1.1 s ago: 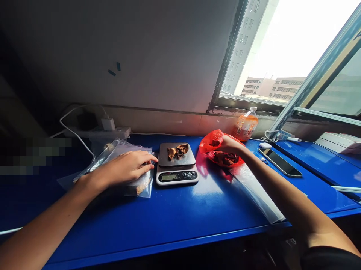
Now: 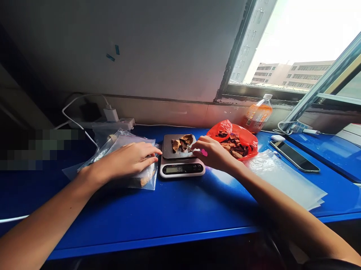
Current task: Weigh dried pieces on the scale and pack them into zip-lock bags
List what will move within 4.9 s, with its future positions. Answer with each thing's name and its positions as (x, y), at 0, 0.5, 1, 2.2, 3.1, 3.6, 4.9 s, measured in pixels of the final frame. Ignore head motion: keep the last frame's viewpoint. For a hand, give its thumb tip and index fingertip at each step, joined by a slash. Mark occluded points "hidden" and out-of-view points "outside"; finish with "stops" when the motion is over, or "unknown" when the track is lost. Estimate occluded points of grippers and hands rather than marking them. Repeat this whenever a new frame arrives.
clear zip-lock bag: (285, 180) (285, 180) (285, 180) (280, 206) (132, 190) (128, 181) (121, 180)
left hand: (158, 159)/(162, 156) (157, 158)/(162, 155) (151, 151)/(157, 145) (155, 145)/(160, 142) (167, 165)/(174, 161) (162, 170)/(169, 169) (161, 197)/(174, 154)
right hand: (195, 152)/(191, 152) (201, 156)/(198, 157) unknown

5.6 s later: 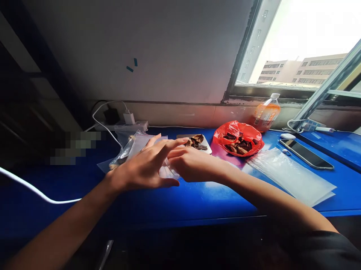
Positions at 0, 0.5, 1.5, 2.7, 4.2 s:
clear zip-lock bag: (152, 160) (149, 155) (149, 148) (147, 150) (153, 153)
bunch of dried brown pieces: (195, 141) (194, 142) (183, 121) hidden hidden
small dark dried piece: (203, 148) (203, 148) (203, 148) (198, 146) (185, 133)
left hand: (176, 183)/(185, 140) (166, 165)/(170, 128) (170, 153)/(159, 120) (168, 146)/(161, 119) (174, 157)/(168, 125)
right hand: (174, 168)/(173, 174) (188, 148)/(185, 133) (179, 115)/(182, 125) (200, 147)/(194, 138) (187, 138)/(182, 136)

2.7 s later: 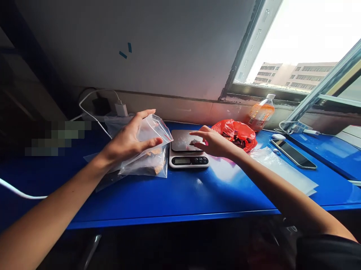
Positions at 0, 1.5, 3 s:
clear zip-lock bag: (141, 144) (147, 147) (191, 151)
small dark dried piece: (194, 143) (181, 128) hidden
left hand: (164, 141)/(156, 112) (170, 152)/(163, 119) (182, 132)/(181, 129)
right hand: (195, 144)/(191, 134) (183, 133)/(179, 131) (211, 124)/(217, 120)

